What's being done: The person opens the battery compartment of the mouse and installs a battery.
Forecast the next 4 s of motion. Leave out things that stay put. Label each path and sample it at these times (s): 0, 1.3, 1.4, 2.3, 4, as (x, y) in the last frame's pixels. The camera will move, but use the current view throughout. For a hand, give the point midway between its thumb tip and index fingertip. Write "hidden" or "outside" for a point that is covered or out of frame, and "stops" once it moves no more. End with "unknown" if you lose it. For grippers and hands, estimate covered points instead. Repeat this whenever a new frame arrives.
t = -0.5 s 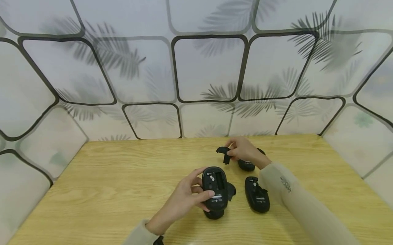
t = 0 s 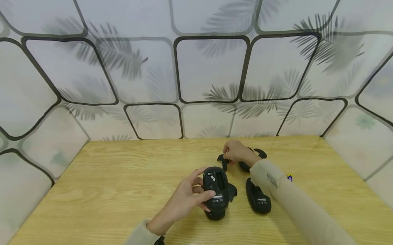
right hand: (223, 154) (258, 158) (261, 158) (283, 160) unknown

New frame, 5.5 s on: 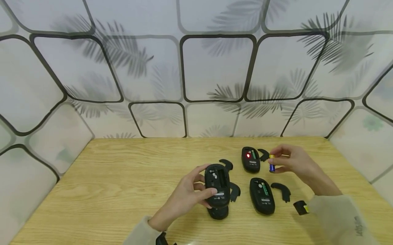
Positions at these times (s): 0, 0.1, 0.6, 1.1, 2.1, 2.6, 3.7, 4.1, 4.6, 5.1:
black wireless mouse: (217, 186) (217, 186) (217, 186) (218, 187) (219, 188) (219, 188) (218, 185) (218, 185) (215, 170) (213, 155)
blue and yellow AA battery: (272, 163) (270, 163) (257, 162) (244, 163) (226, 170) (225, 173) (222, 179) (222, 178) (219, 163) (217, 149)
left hand: (215, 177) (214, 176) (215, 177) (215, 177) (216, 178) (215, 178) (215, 176) (216, 175) (212, 161) (207, 149)
right hand: (267, 158) (265, 157) (254, 156) (240, 156) (225, 162) (222, 164) (216, 169) (217, 170) (215, 158) (216, 146)

